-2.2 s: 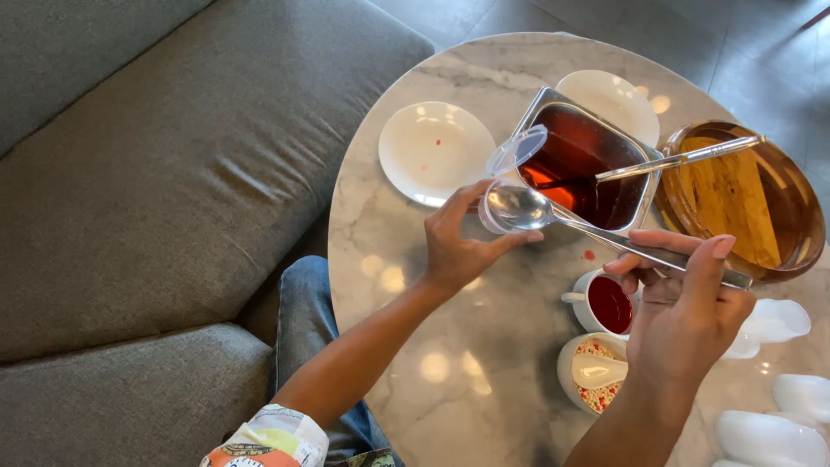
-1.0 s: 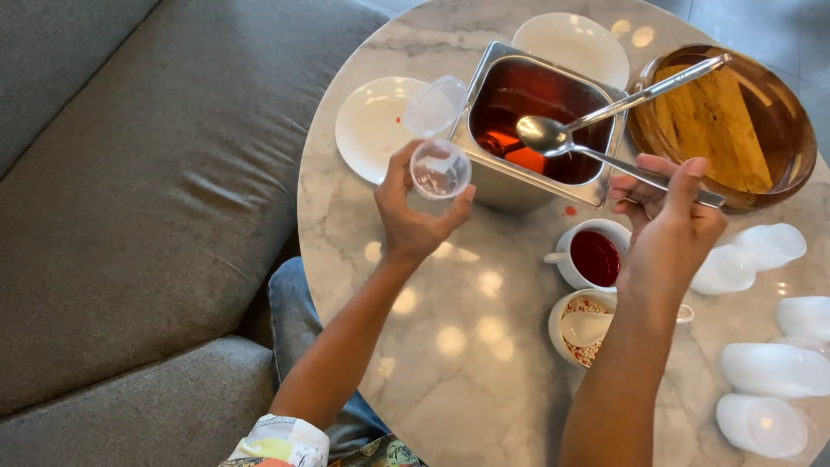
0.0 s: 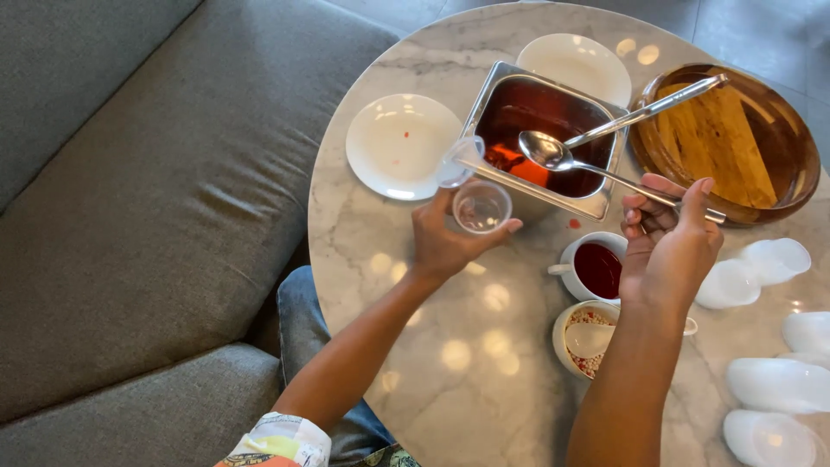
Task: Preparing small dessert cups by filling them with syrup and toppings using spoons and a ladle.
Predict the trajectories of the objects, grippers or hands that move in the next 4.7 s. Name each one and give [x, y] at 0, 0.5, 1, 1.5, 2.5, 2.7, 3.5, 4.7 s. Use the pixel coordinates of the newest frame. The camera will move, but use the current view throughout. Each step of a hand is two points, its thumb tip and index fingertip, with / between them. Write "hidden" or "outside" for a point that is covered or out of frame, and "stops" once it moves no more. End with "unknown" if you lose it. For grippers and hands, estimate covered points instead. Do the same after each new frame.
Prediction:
long metal spoon: [612, 176] [614, 200] [606, 208] [641, 192] [612, 178] [620, 174] [598, 203] [614, 181]
right hand: [707, 182]/[644, 181] [728, 181]/[652, 198] [716, 186]/[629, 201] [767, 187]/[689, 199] [694, 174]/[633, 179] [711, 177]/[648, 180] [708, 179]/[632, 196] [683, 169]/[625, 174]

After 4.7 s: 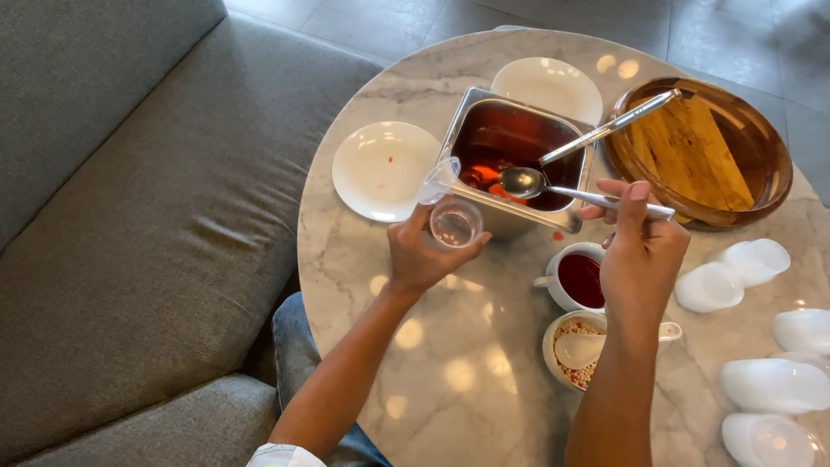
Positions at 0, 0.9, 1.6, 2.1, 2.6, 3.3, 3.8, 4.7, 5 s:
clear plastic cup with hinged lid: [454, 221] [455, 223] [449, 226] [457, 224] [458, 227] [514, 294] [531, 305] stops
long metal spoon: [580, 195] [571, 197] [558, 201] stops
white ceramic soup spoon: [594, 346] [594, 346] [594, 346] [594, 346] [594, 346] [608, 338] [634, 334] [620, 333] [625, 332]
left hand: [487, 238]/[449, 201] [486, 236]/[450, 204] [482, 236]/[445, 202] [488, 240]/[450, 201] [492, 242]/[455, 205] [539, 327]/[521, 267] [550, 337]/[546, 288] [558, 332]/[545, 268] [557, 333]/[543, 267]
right hand: [641, 180]/[593, 187] [574, 188]/[572, 190] [636, 196]/[634, 185] outside outside [664, 317]/[636, 320] [684, 327]/[661, 331] [676, 316]/[648, 329] [680, 318]/[652, 330]

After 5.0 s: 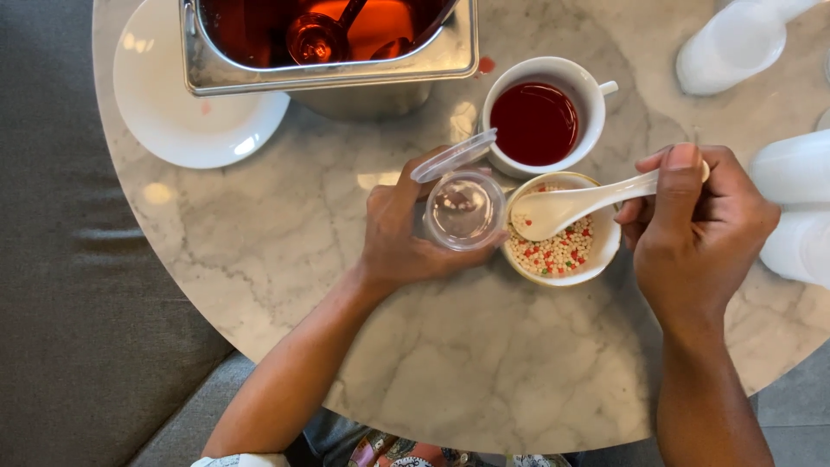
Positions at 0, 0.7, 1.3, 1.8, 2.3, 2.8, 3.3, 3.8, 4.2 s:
clear plastic cup with hinged lid: [463, 208] [462, 206] [462, 205] [471, 223] [475, 233] [477, 238] [476, 232] [478, 227] [475, 242]
white ceramic soup spoon: [599, 197] [603, 197] [614, 192] [636, 218] [583, 228] [591, 234] [602, 236] [666, 193] [607, 207]
left hand: [505, 233]/[453, 150] [503, 235]/[450, 150] [501, 234]/[451, 152] [515, 255]/[465, 158] [522, 265]/[474, 167] [523, 269]/[479, 165] [522, 268]/[479, 165] [510, 266]/[472, 181] [509, 281]/[479, 194]
right hand: [682, 145]/[642, 175] [691, 147]/[647, 176] [708, 137]/[661, 168] [786, 207]/[744, 196] [742, 254]/[706, 228] [750, 268]/[708, 237] [731, 291]/[726, 270] [802, 154]/[752, 173] [691, 136]/[648, 175]

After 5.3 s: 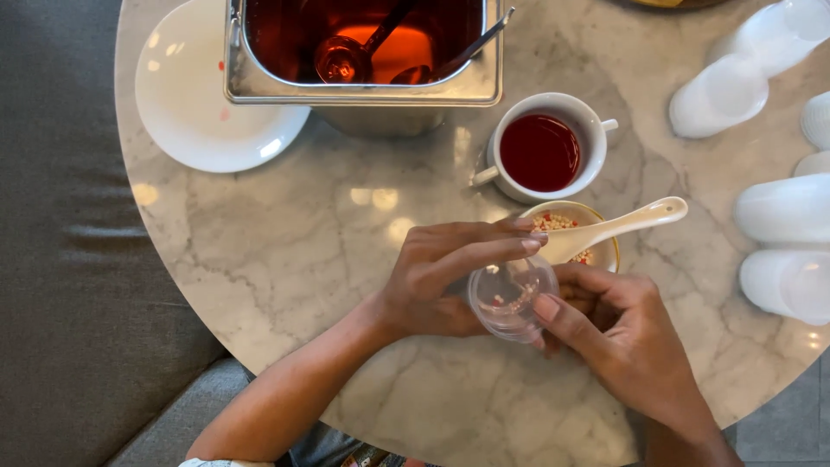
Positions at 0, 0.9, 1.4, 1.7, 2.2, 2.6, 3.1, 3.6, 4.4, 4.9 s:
clear plastic cup with hinged lid: [512, 296] [529, 288] [534, 295] [537, 310] [514, 321] [521, 334] [516, 331] [464, 372] [457, 367] [454, 359]
left hand: [542, 331]/[529, 248] [492, 265]/[489, 296] [520, 275]/[475, 321] [527, 289]/[494, 339] [519, 271]/[494, 350] [532, 285]/[512, 357] [525, 278]/[499, 350] [448, 364]/[444, 341] [449, 362]/[455, 347] [434, 372]/[453, 342]
right hand: [536, 302]/[520, 296] [547, 290]/[525, 294] [550, 296]/[518, 283] [559, 292]/[528, 339] [530, 297]/[510, 352] [538, 290]/[515, 353] [536, 290]/[525, 346] [480, 339]/[488, 404] [462, 347]/[463, 335] [472, 376]/[454, 336]

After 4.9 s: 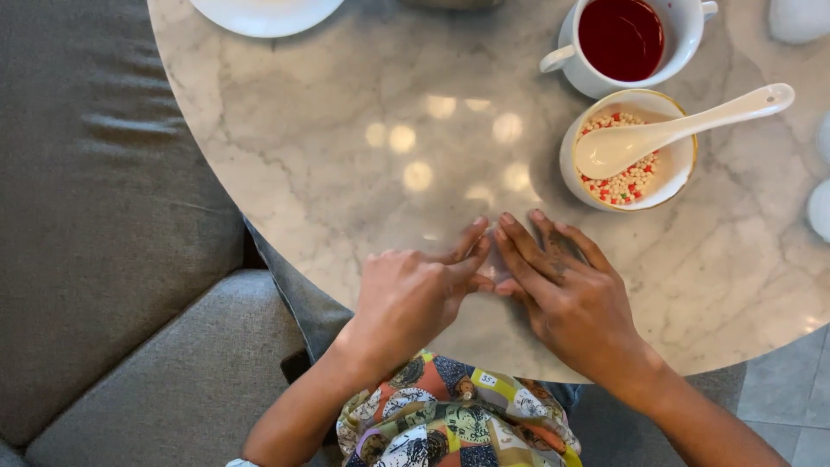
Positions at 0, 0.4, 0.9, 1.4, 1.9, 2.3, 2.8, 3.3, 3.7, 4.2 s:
clear plastic cup with hinged lid: [492, 259] [495, 264] [497, 263] [565, 335] hidden hidden hidden hidden hidden hidden
left hand: [468, 272]/[491, 244] [482, 276]/[498, 240] [473, 286]/[488, 266] [347, 347]/[529, 347] unknown
right hand: [508, 278]/[497, 233] [504, 284]/[500, 231] [519, 273]/[497, 241] [553, 317]/[588, 235] unknown

